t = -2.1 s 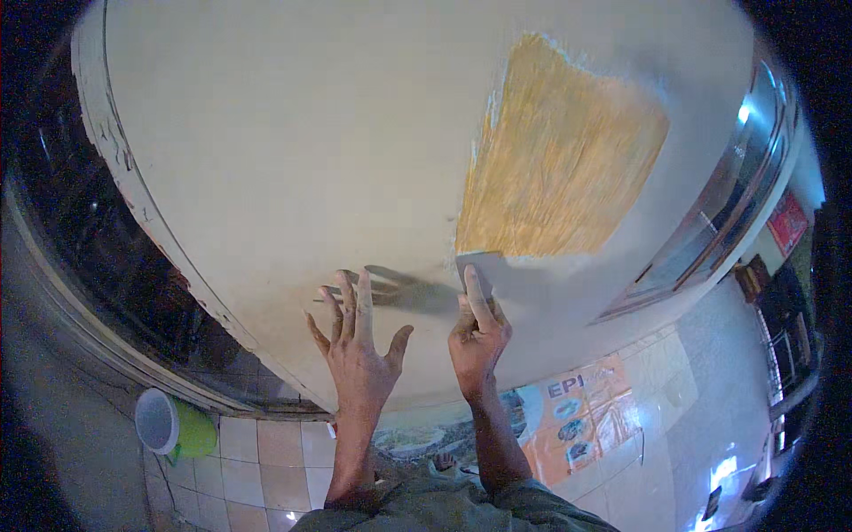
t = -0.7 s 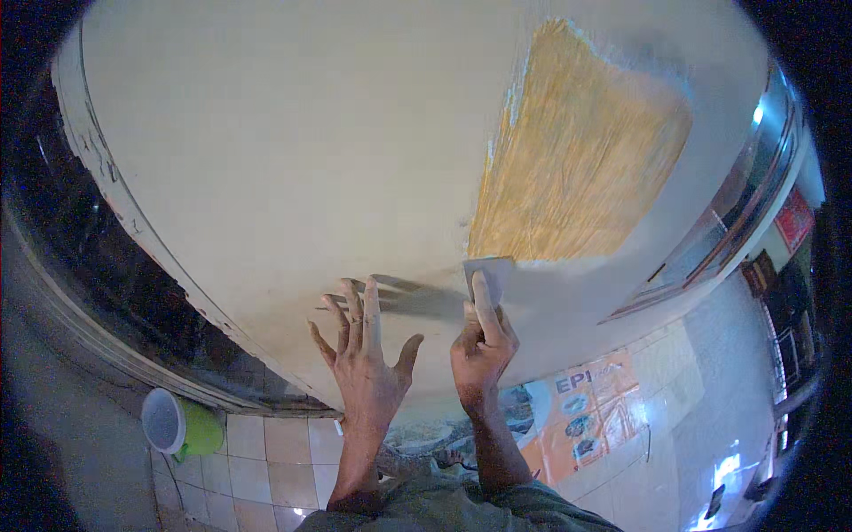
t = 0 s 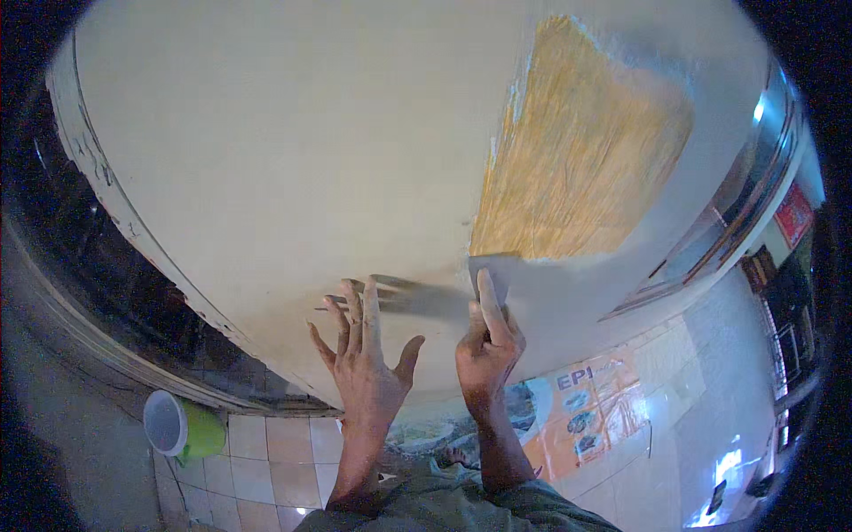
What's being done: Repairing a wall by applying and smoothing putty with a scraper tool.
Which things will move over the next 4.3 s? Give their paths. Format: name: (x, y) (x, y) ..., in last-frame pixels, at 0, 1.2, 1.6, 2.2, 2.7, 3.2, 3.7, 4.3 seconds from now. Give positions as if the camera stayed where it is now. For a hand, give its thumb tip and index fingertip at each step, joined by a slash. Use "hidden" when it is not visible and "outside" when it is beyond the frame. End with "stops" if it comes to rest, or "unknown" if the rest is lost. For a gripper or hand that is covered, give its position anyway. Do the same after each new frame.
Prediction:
metal putty scraper with yellow handle: (494, 289) (493, 288) (496, 271) (523, 267) (550, 279) (595, 279) (599, 271) (622, 238)
right hand: (479, 318)/(483, 274) (478, 323)/(487, 271) (486, 299)/(491, 254) (508, 283)/(518, 254) (534, 286)/(551, 259) (586, 277)/(599, 260) (589, 275)/(605, 253) (605, 252)/(627, 221)

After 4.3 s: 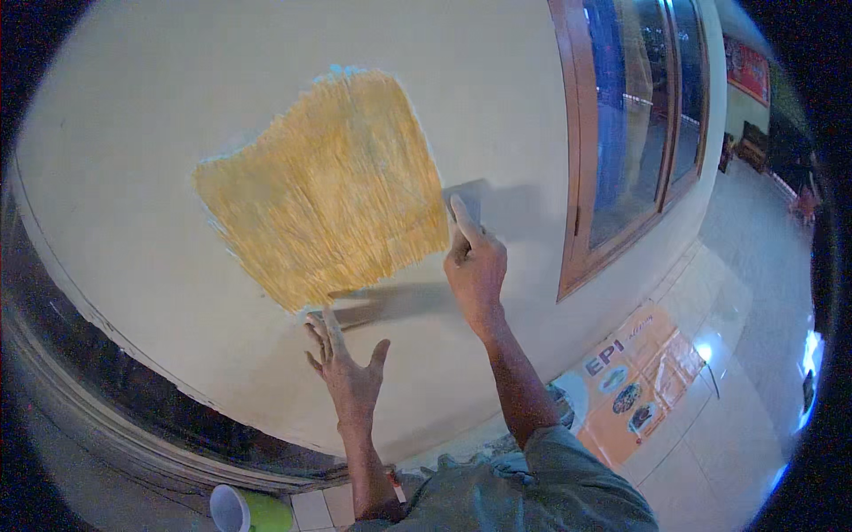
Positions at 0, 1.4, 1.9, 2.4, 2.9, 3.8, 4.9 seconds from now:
metal putty scraper with yellow handle: (467, 222) (469, 245) (464, 256) (468, 245) (465, 232) (467, 259) (467, 244)
left hand: (380, 346)/(318, 311) (407, 338)/(349, 300) stops
right hand: (460, 244)/(459, 204) (462, 270)/(460, 231) (458, 276)/(453, 244) (459, 267)/(457, 230) (457, 257)/(454, 219) (457, 282)/(456, 245) (460, 261)/(456, 230)

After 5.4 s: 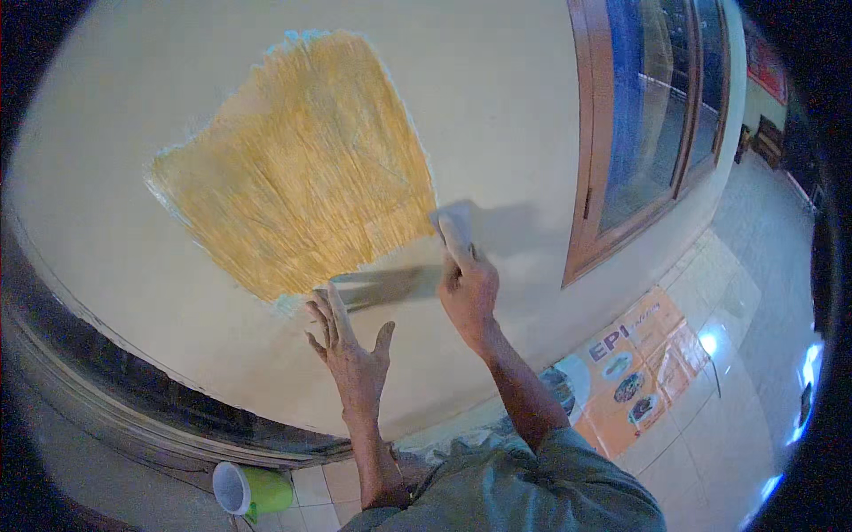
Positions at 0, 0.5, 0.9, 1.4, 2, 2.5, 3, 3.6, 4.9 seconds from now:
metal putty scraper with yellow handle: (459, 237) (456, 244) (461, 249) (458, 232) (459, 180) (454, 162) (460, 222) (452, 252) (448, 238)
right hand: (449, 260)/(447, 218) (452, 262)/(446, 230) (454, 263)/(449, 231) (451, 246)/(442, 212) (452, 191)/(443, 153) (449, 174)/(437, 135) (447, 243)/(444, 200) (441, 257)/(438, 227) (453, 237)/(456, 196)

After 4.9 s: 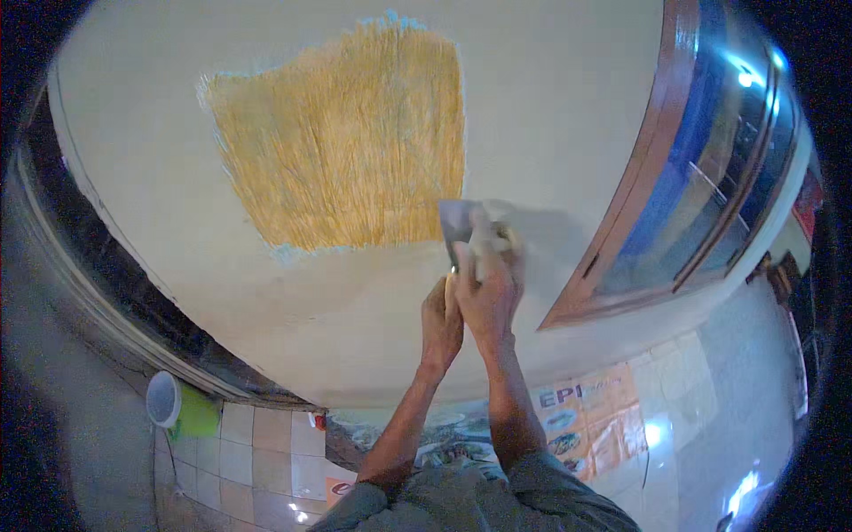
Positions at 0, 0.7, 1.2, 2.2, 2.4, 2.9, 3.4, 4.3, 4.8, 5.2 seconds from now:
metal putty scraper with yellow handle: (457, 247) (443, 242) (440, 213) (422, 93) (427, 178) (426, 91) (431, 135) (430, 199) (435, 217) (430, 273)
left hand: (456, 282)/(464, 294) (442, 268)/(453, 298) (439, 236)/(453, 271) (419, 127)/(435, 169) (429, 201)/(445, 233) (422, 129)/(436, 173) (431, 166)/(443, 206) (431, 226)/(442, 259) (424, 246)/(434, 279) (428, 290)/(438, 316)
right hand: (461, 249)/(479, 213) (466, 254)/(516, 206) (463, 260)/(508, 209) (460, 260)/(499, 210) (462, 265)/(494, 214) (461, 259)/(494, 211) (462, 262)/(496, 212) stops

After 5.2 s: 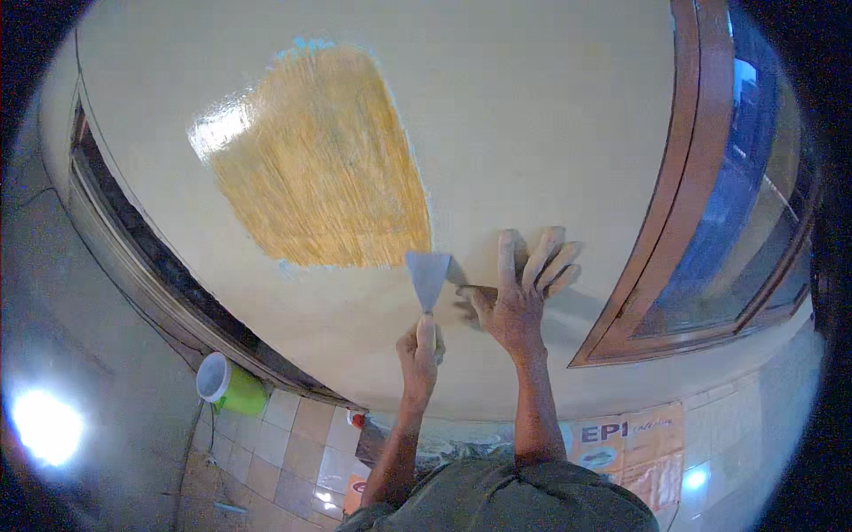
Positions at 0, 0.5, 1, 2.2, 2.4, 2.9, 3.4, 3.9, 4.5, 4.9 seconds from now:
metal putty scraper with yellow handle: (427, 297) (421, 250) (428, 268) (429, 309) (430, 274) (434, 310) (435, 275) (417, 232) (423, 277) (426, 275)
left hand: (423, 315)/(433, 342) (417, 277)/(427, 311) (424, 292)/(432, 321) (427, 325)/(435, 349) (426, 299)/(434, 326) (431, 327)/(439, 352) (430, 300)/(440, 330) (406, 265)/(422, 302) (419, 301)/(427, 330) (421, 296)/(430, 328)

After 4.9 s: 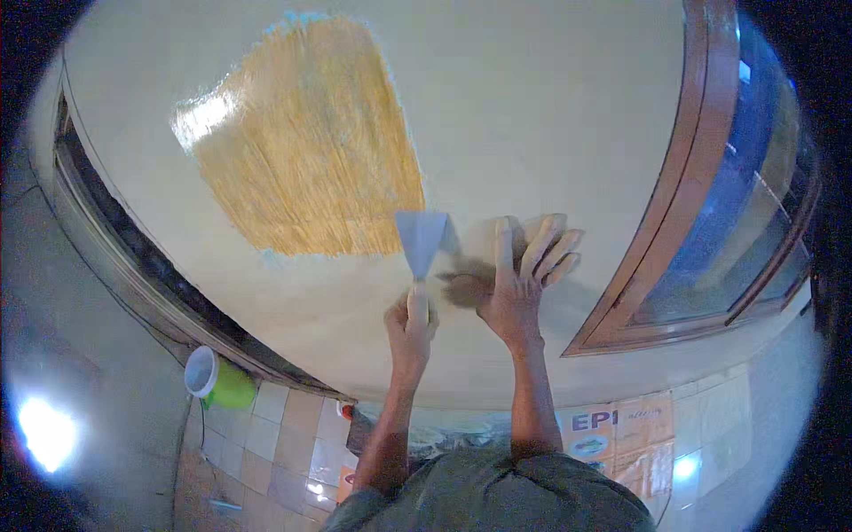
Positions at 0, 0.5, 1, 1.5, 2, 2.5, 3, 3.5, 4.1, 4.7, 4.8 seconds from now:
metal putty scraper with yellow handle: (419, 262) (415, 199) (429, 281) (432, 289) (419, 207) (433, 237) (427, 301) (433, 261) (425, 223) (436, 224) (435, 230)
left hand: (414, 284)/(424, 317) (407, 233)/(418, 274) (423, 301)/(431, 329) (429, 307)/(436, 334) (414, 243)/(426, 282) (425, 267)/(431, 304) (424, 319)/(433, 345) (428, 287)/(435, 319) (420, 259)/(427, 300) (430, 258)/(437, 297) (430, 263)/(437, 300)

